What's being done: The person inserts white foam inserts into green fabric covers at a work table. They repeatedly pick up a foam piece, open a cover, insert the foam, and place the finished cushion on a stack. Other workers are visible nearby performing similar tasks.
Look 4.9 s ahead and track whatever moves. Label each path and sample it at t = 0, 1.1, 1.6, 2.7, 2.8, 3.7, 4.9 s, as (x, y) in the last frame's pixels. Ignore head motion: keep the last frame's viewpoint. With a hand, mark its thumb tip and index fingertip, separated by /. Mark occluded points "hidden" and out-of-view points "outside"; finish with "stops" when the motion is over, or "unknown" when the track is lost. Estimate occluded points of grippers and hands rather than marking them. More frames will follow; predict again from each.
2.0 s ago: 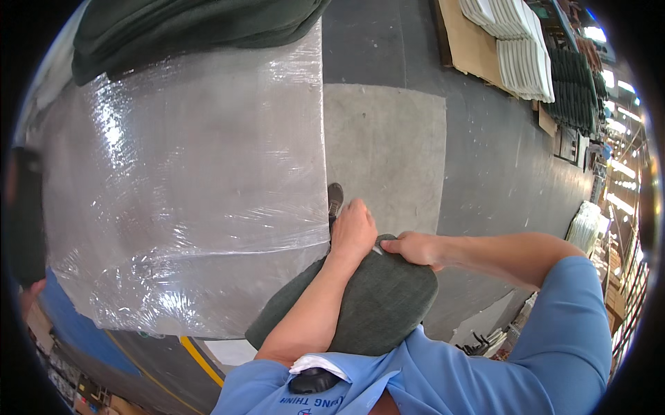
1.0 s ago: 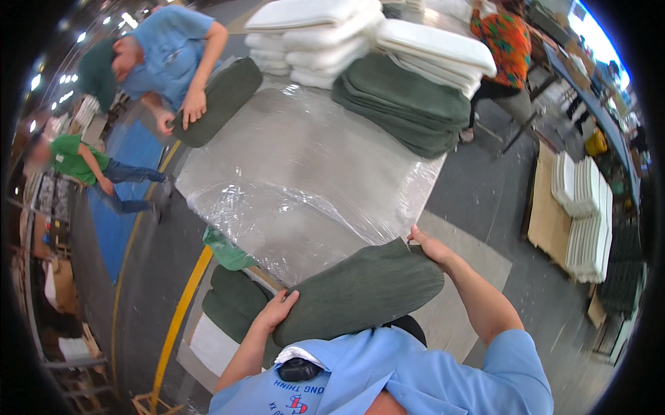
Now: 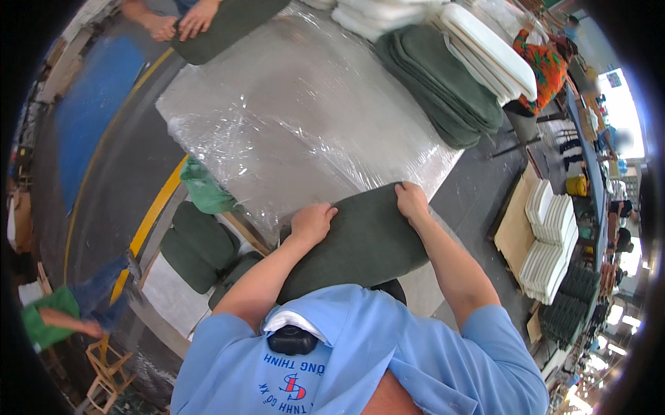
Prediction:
green fabric-covered foam cushion: (353, 244) (361, 239) (356, 234) (341, 243) (339, 245) (356, 201) (366, 244)
left hand: (336, 208)/(328, 212) (331, 203)/(320, 207) (328, 200)/(318, 205) (288, 267)/(288, 253) (295, 281)/(295, 265) (236, 203)/(265, 195) (269, 236)/(286, 239)
right hand: (397, 184)/(399, 190) (408, 266)/(410, 258) (440, 226)/(440, 223) (411, 229)/(407, 211) (413, 244)/(408, 225) (477, 174)/(449, 167) (455, 226)/(434, 228)

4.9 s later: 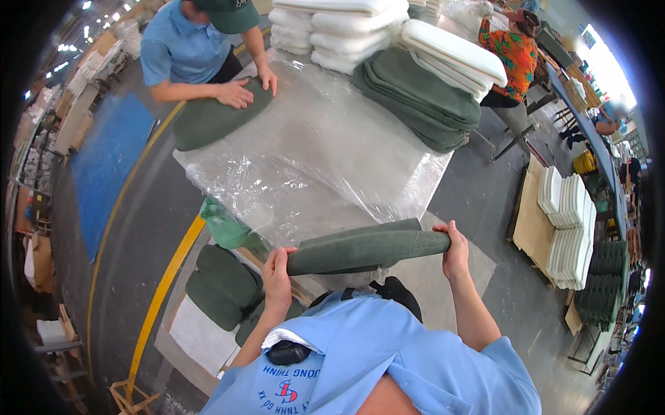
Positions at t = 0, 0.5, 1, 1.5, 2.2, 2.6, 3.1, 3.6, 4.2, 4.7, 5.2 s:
green fabric-covered foam cushion: (369, 249) (366, 268) (373, 259) (372, 264) (399, 218) (346, 236) (355, 275) (364, 277) (368, 278) (364, 270) (369, 276)
left hand: (279, 249)/(295, 252) (315, 252)/(313, 249) (365, 238)/(354, 233) (359, 229)/(349, 232) (371, 183)/(367, 199) (272, 206)/(312, 214) (342, 253)/(335, 250) (334, 241)/(327, 243) (332, 243)/(327, 244) (323, 305)/(284, 284) (320, 286)/(284, 283)
right hand: (453, 220)/(435, 228) (416, 239)/(419, 238) (413, 216)/(409, 219) (404, 212)/(401, 216) (449, 218)/(460, 206) (404, 266)/(400, 230) (384, 281)/(366, 256) (374, 226)/(375, 224) (374, 225)/(375, 223) (417, 269)/(436, 230) (406, 250)/(432, 245)

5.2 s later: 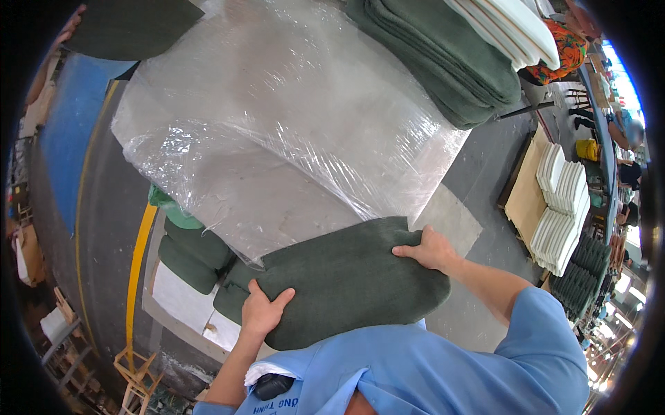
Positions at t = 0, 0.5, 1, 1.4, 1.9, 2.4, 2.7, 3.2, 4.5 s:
green fabric-covered foam cushion: (348, 280) (347, 286) (345, 238) (332, 208) (328, 207) (336, 203) (328, 202) (327, 209) (321, 220)
left hand: (291, 292)/(251, 281) (266, 266)/(266, 280) (166, 160)/(210, 161) (233, 85)/(264, 96) (216, 88)/(265, 93) (203, 106)/(257, 90) (213, 87)/(268, 82) (266, 33)/(309, 63) (278, 149)/(303, 152)
right hand: (395, 252)/(426, 240) (402, 228)/(412, 240) (439, 291)/(451, 280) (355, 311)/(379, 291) (294, 121)/(272, 104) (242, 133)/(236, 131) (246, 132)/(237, 131) (248, 121)/(244, 120) (248, 162)/(255, 161)

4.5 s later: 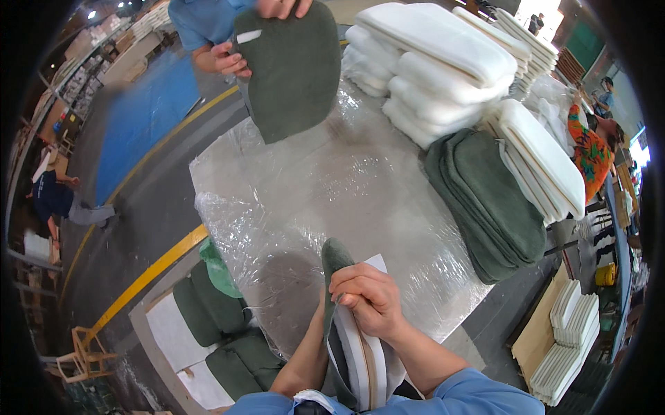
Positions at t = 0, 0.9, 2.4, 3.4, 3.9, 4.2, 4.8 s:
green fabric-covered foam cushion: (359, 342) (338, 334) (336, 343) (355, 351) (396, 340) (409, 331) (408, 315)
left hand: (336, 269)/(355, 279) (308, 226)/(331, 254) (320, 228)/(323, 240) (278, 390)/(269, 367) (351, 413)/(341, 375) (370, 385)/(376, 355) (438, 300)/(432, 259)
right hand: (336, 297)/(338, 295) (327, 297)/(326, 294) (315, 278)/(316, 278) (493, 269)/(460, 271) (463, 275)/(471, 248) (462, 280)/(465, 267) (469, 263)/(459, 262)

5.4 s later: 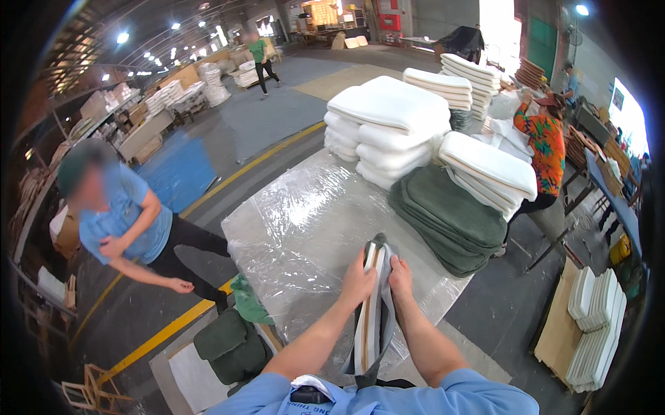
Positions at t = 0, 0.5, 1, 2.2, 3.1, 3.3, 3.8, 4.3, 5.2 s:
green fabric-covered foam cushion: (372, 309) (379, 312) (375, 315) (362, 305) (331, 314) (317, 323) (332, 314) (328, 317) (339, 311)
left hand: (373, 266)/(371, 248) (386, 239)/(386, 234) (377, 248)/(379, 248) (314, 380)/(322, 369) (247, 271)/(273, 274) (259, 246)/(289, 254) (271, 243)/(303, 238) (305, 206)/(332, 221) (288, 239)/(301, 236)
right hand: (394, 252)/(388, 256) (387, 245)/(390, 254) (377, 267)/(389, 270) (372, 225)/(371, 231) (399, 342)/(403, 341) (364, 360)/(365, 361) (296, 262)/(286, 255) (296, 265)/(296, 262) (291, 206)/(282, 215)

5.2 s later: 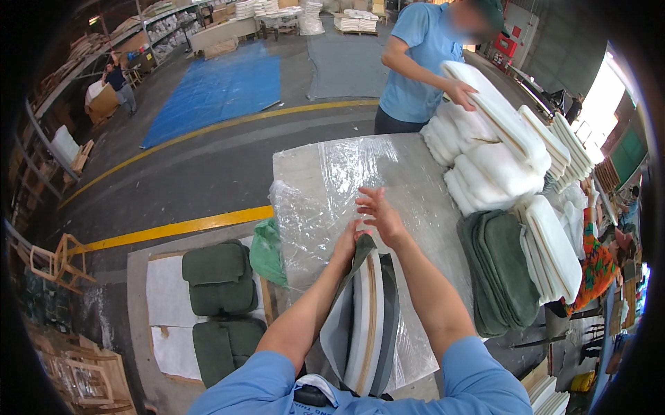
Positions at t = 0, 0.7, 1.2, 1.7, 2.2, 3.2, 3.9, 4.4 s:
green fabric-covered foam cushion: (364, 316) (361, 322) (363, 319) (366, 322) (366, 329) (381, 318) (385, 353) outside
left hand: (350, 217)/(362, 218) (359, 219)/(368, 219) (372, 223)/(377, 231) (377, 217)/(379, 232) (430, 226)/(420, 236) (369, 370)/(361, 351) (337, 400)/(340, 377) outside
right hand: (378, 187)/(359, 189) (369, 210)/(360, 192) (382, 224)/(379, 209) (369, 252)/(366, 249) (379, 257)/(374, 257) (421, 326)/(428, 303) (420, 385)/(428, 360) (316, 401)/(312, 374)

